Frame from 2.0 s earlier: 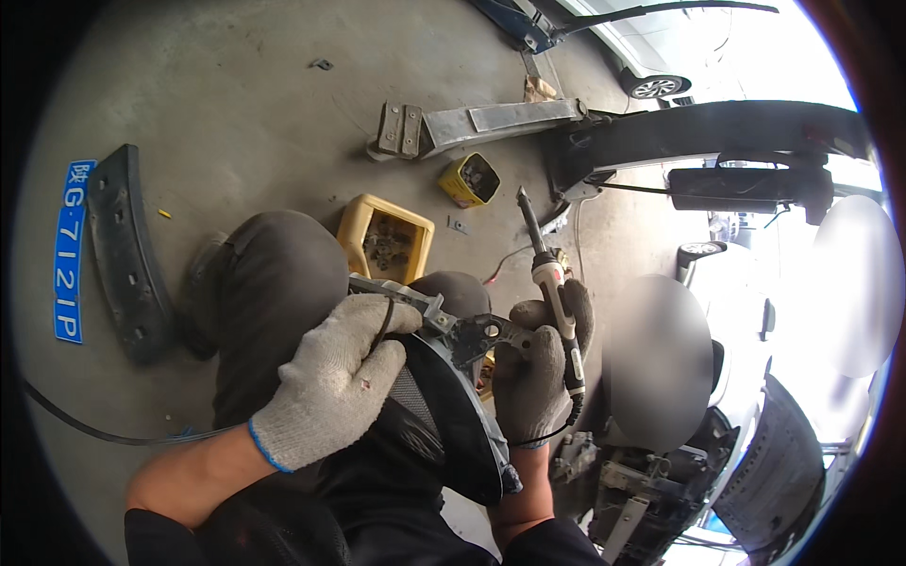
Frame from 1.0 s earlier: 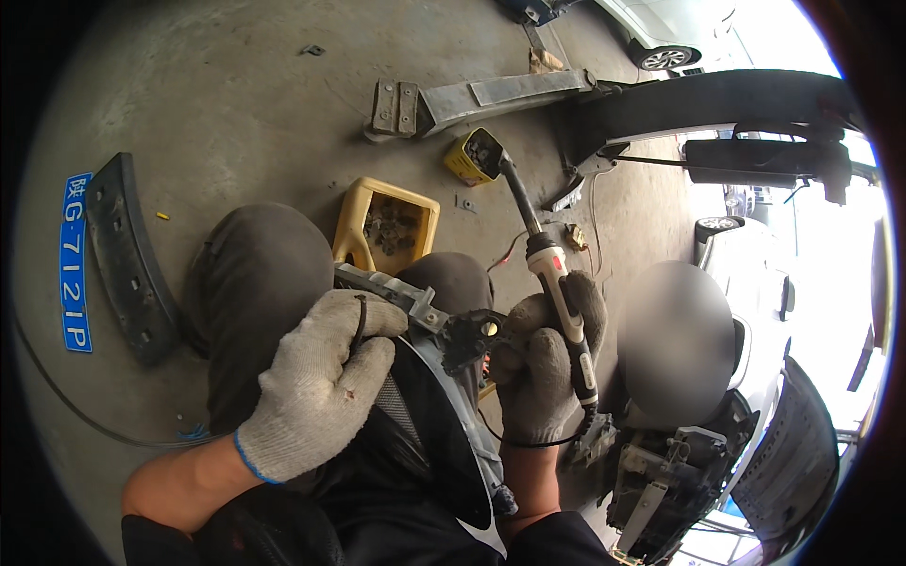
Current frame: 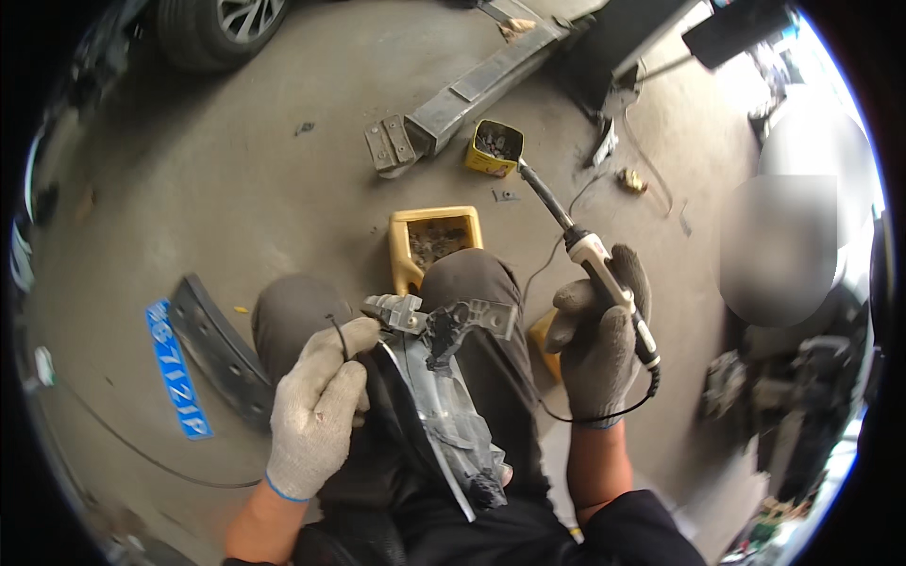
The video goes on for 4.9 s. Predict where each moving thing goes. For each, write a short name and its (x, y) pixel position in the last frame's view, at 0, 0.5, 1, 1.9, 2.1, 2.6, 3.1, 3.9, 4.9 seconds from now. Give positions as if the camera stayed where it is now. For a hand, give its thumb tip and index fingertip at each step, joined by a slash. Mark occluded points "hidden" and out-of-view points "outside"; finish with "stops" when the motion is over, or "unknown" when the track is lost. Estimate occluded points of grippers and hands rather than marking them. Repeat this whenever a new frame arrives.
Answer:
black and white soldering iron: (595, 262) (596, 331) (564, 370) (530, 390) (543, 396) (546, 401) (535, 405) (524, 398) (518, 396)
thin black plastic welding rod: (163, 467) (278, 347) (284, 342) (299, 332) (304, 353) (298, 320) (298, 322) (286, 331) (296, 330)
gray car headlight housing: (439, 396) (414, 414) stops
left hand: (349, 370)/(363, 337) (267, 417)/(285, 375) (334, 419)/(350, 384) (336, 417)/(347, 391) (332, 421)/(352, 390) (338, 427)/(366, 395) (335, 426)/(367, 396) (338, 418)/(359, 397) (345, 418)/(366, 393)
right hand: (629, 311)/(615, 249) (625, 358)/(592, 308) (580, 387)/(552, 351) (555, 392)/(517, 369) (565, 404)/(531, 372) (557, 422)/(546, 381) (551, 422)/(529, 381) (561, 405)/(524, 380) (557, 400)/(516, 377)

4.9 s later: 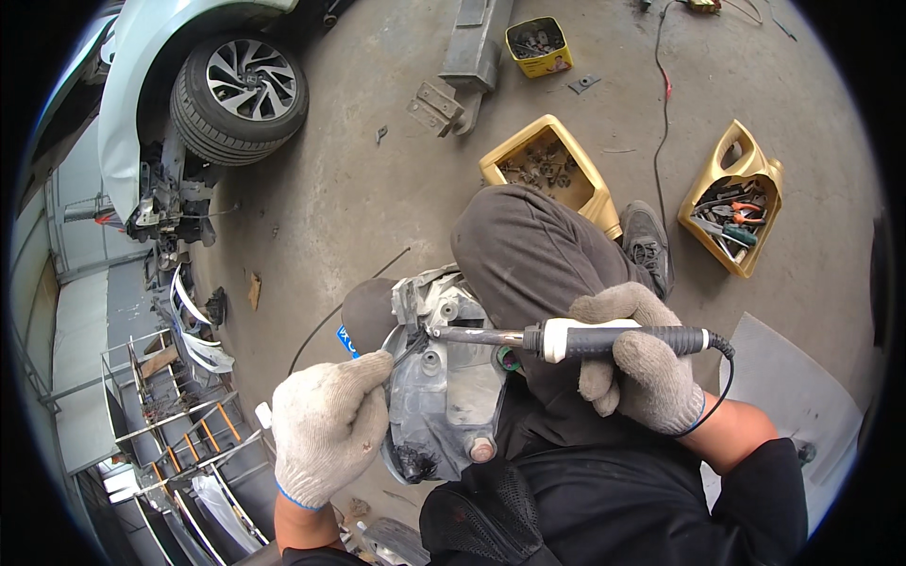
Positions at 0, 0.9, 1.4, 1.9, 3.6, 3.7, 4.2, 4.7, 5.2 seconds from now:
black and white soldering iron: (572, 340) (573, 356) (592, 340) (575, 348) (573, 331) stops
right hand: (619, 339)/(581, 311) (621, 364)/(586, 333) (646, 353)/(609, 314) (622, 348)/(589, 317) (626, 312)/(590, 309) stops

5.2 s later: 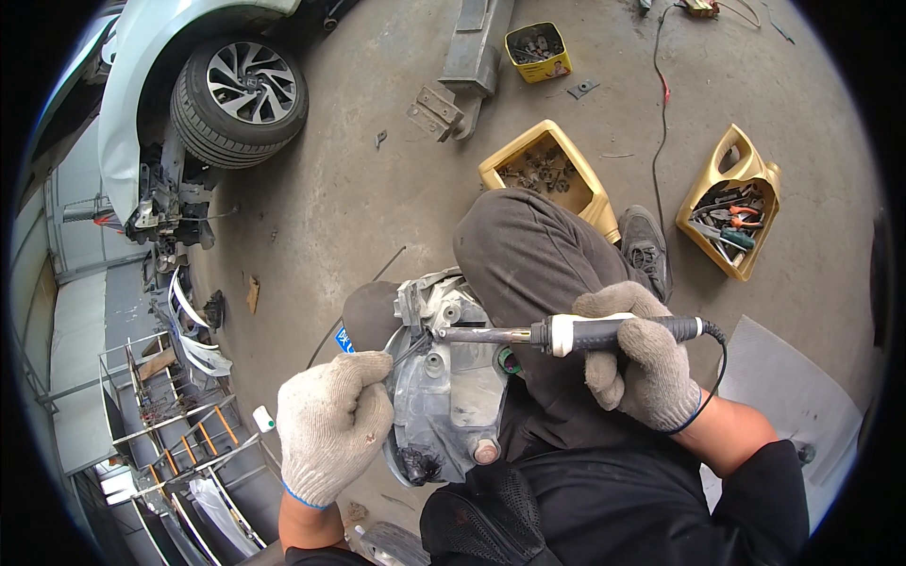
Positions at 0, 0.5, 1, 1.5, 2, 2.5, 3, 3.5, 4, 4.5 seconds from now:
right hand: (627, 318)/(584, 309) (625, 323)/(582, 311) (626, 329)/(583, 311) (624, 329)/(582, 311) (624, 333)/(583, 310) (623, 333)/(583, 312) (623, 342)/(583, 319) stops

